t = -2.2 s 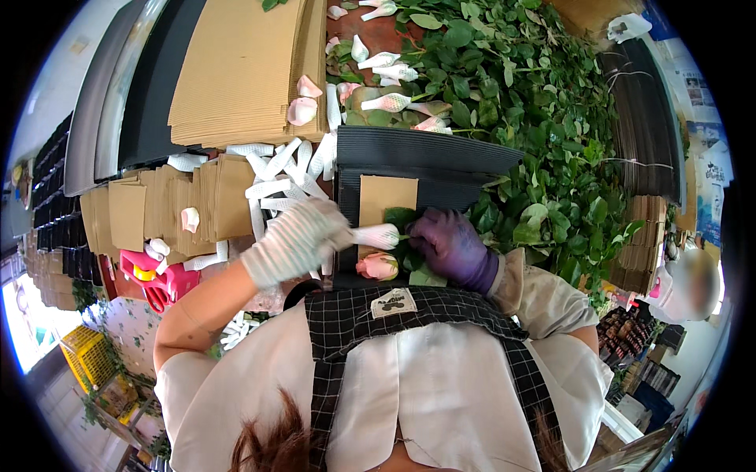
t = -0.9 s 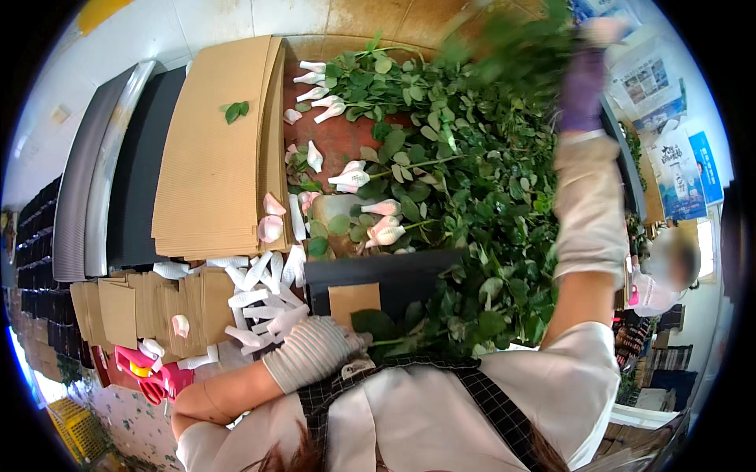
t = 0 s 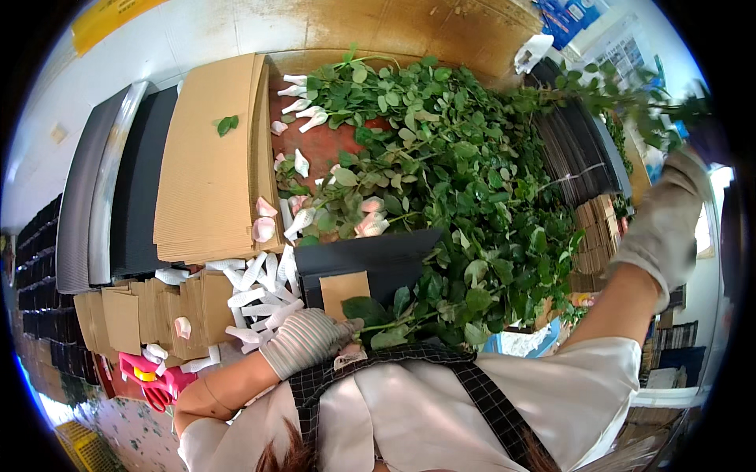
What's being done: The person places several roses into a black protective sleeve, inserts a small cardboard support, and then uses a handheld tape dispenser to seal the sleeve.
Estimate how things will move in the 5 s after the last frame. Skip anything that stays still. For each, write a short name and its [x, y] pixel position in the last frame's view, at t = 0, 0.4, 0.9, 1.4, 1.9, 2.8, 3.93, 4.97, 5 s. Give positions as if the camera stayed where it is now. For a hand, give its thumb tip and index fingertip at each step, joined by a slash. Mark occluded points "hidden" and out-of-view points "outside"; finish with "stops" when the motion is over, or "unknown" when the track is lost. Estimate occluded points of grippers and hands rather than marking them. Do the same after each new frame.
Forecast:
pink rose: [381, 198] [362, 303] [351, 310] [341, 310] hidden hidden hidden hidden hidden
white mesh bud cover: [374, 199] [353, 308] [345, 312] [248, 275] hidden hidden hidden hidden hidden
left hand: [353, 342]/[355, 325] [346, 337]/[357, 320] [332, 318]/[326, 309] [257, 311]/[250, 297] [347, 340]/[353, 321] [338, 331]/[346, 314] [340, 342]/[350, 328] [347, 327]/[353, 312] [346, 326]/[352, 312]
right hand: [659, 88]/[668, 75] [413, 286]/[391, 273] [388, 307]/[363, 299] [388, 309]/[360, 302] [460, 253]/[446, 239] [486, 233]/[477, 224] [462, 188]/[457, 180] unknown

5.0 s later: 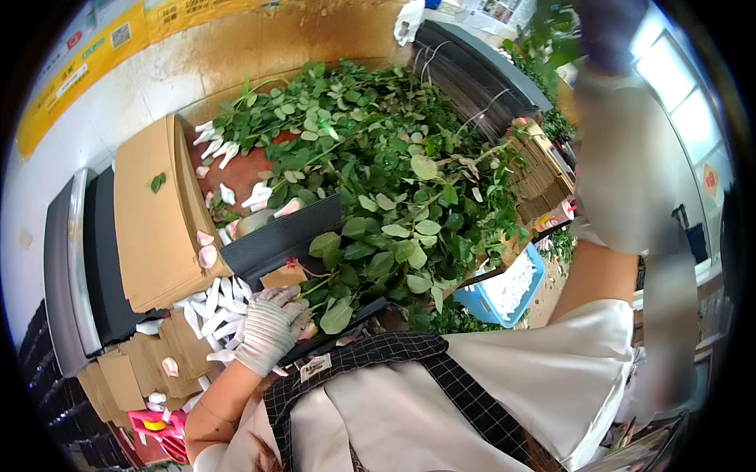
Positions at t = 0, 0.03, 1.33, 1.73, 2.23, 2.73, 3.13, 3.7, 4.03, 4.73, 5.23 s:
pink rose: hidden hidden [290, 287] [276, 287] [280, 272] hidden hidden hidden hidden hidden hidden
pink rose: hidden hidden [258, 199] [258, 199] [258, 199] [258, 199] [258, 199] outside [253, 257] [269, 274] [278, 282]
white mesh bud cover: hidden hidden [288, 289] [266, 291] hidden hidden hidden hidden hidden hidden hidden
white mesh bud cover: hidden hidden [254, 200] [254, 200] [254, 200] [254, 200] [254, 200] outside [254, 257] [142, 380] [142, 380]
left hand: [302, 319]/[302, 304] [301, 319]/[301, 304] [290, 320]/[285, 300] [243, 314]/[239, 309] [309, 318]/[295, 292] [308, 324]/[295, 295] [307, 330]/[304, 307] [304, 316]/[283, 278] [188, 270]/[246, 221] [286, 307]/[265, 279] [312, 324]/[303, 299]

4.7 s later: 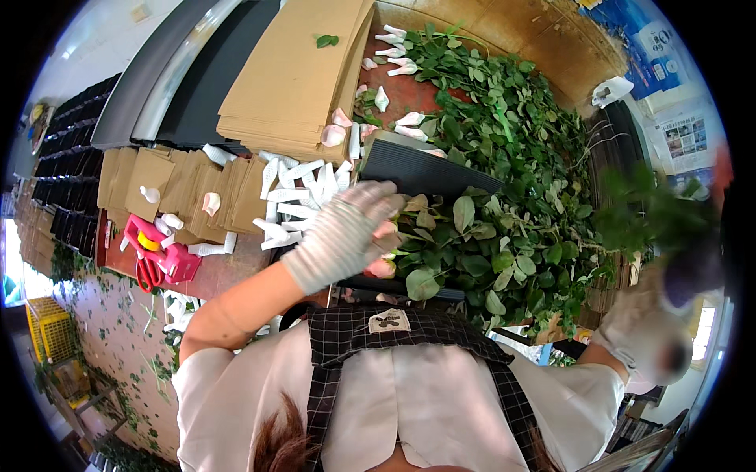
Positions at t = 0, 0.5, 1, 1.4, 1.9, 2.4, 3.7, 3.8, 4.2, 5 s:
small cardboard piece: hidden hidden hidden hidden hidden hidden [364, 204] [321, 207] [313, 193] [313, 193]
left hand: [385, 236]/[387, 197] [387, 266]/[396, 239] [381, 263]/[396, 236] [349, 227]/[358, 212] [369, 242]/[379, 231] [329, 244]/[333, 228] [335, 214]/[329, 211] [309, 202]/[305, 197] [370, 242]/[375, 230] [387, 237]/[387, 213]

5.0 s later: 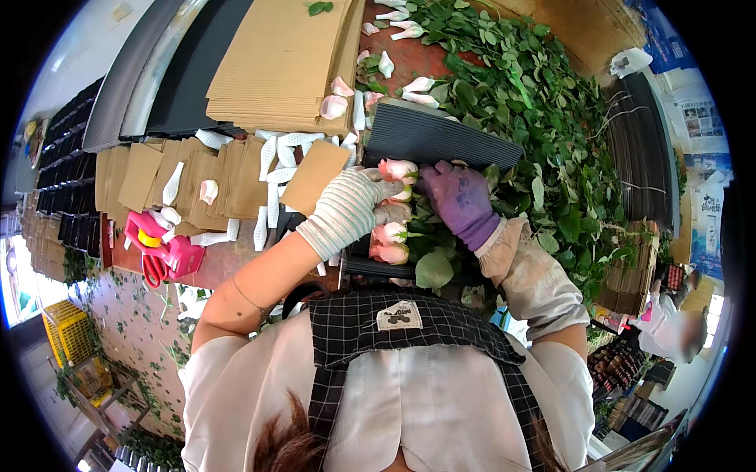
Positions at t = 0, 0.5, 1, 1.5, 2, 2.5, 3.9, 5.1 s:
black corrugated sleeve: [437, 153] [437, 153] [437, 153] [437, 153] [437, 153] [437, 153] [441, 213] [399, 217]
small cardboard piece: [315, 177] [315, 177] [315, 177] [315, 177] [315, 177] [299, 179] [394, 240] hidden
left hand: [399, 215]/[398, 188] [393, 215]/[403, 186] [371, 208]/[368, 178] [372, 221]/[370, 204] [382, 223]/[382, 210] [304, 176]/[299, 166] [415, 250]/[443, 190] [331, 239]/[334, 211]
right hand: [428, 186]/[426, 171] [429, 186]/[430, 176] [427, 205]/[431, 190] [425, 210]/[426, 193] [416, 207]/[429, 201] [461, 210]/[457, 190] [475, 227]/[465, 210] [425, 227]/[442, 219]

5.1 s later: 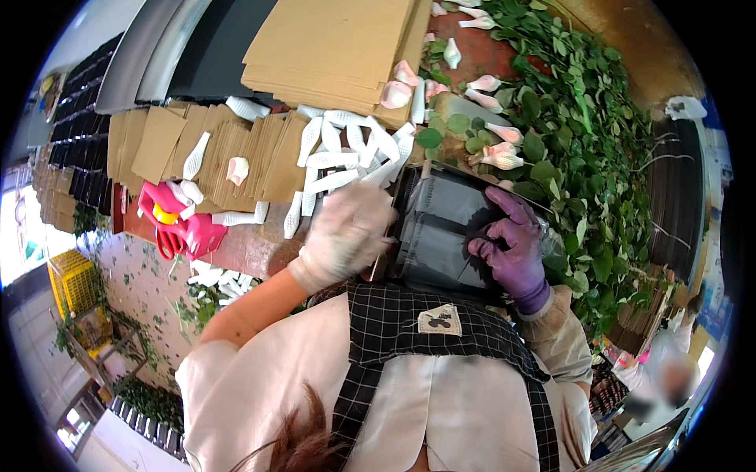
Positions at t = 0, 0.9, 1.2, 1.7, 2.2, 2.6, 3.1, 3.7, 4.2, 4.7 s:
black corrugated sleeve: [455, 234] [459, 225] [461, 227] [462, 229] [460, 233] [463, 228] [462, 220] [474, 218] stops
black stapler: hidden [358, 231] [378, 276] [402, 234] [401, 176] [385, 174] [376, 263] [270, 234] [380, 280] [486, 358]
left hand: [374, 238]/[384, 211] [331, 275]/[349, 216] [336, 299]/[373, 251] [363, 258]/[378, 217] [360, 190]/[376, 144] [342, 192]/[368, 147] [345, 267]/[369, 227] [286, 259]/[291, 245] [309, 275]/[308, 270] [493, 261]/[509, 205]
right hand: [476, 244]/[494, 240] [486, 233]/[501, 231] [488, 238]/[500, 235] [491, 244]/[504, 239] [492, 246]/[506, 243] [494, 239]/[506, 235] [487, 231]/[501, 227] [520, 257]/[533, 223] [359, 303]/[351, 264] [476, 423]/[452, 351]

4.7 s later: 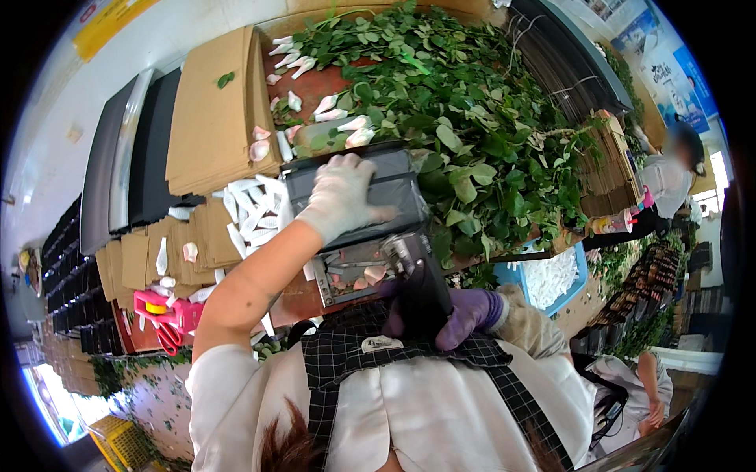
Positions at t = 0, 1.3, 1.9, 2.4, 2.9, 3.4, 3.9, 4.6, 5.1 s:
black corrugated sleeve: [357, 198] [351, 228] [360, 212] [351, 200] stops
black stapler: [418, 283] [456, 209] [419, 209] [442, 186] [243, 265] [259, 260] stops
clear tape strip: hidden hidden hidden hidden hidden hidden [198, 285] [247, 322] [244, 323]
left hand: [385, 213]/[368, 166] [393, 195]/[394, 190] [415, 175]/[425, 164] [362, 218]/[373, 202] [248, 264]/[249, 263] [281, 288]/[266, 277] [241, 355]/[228, 355] [192, 313]/[201, 316] [191, 310]/[199, 311]
right hand: [449, 346]/[384, 295] [482, 247]/[476, 200] [442, 230]/[432, 210] [436, 225]/[437, 216] [436, 218]/[428, 189] [290, 265]/[278, 250] [191, 290]/[198, 283] [330, 335]/[323, 338] [330, 335]/[318, 339]

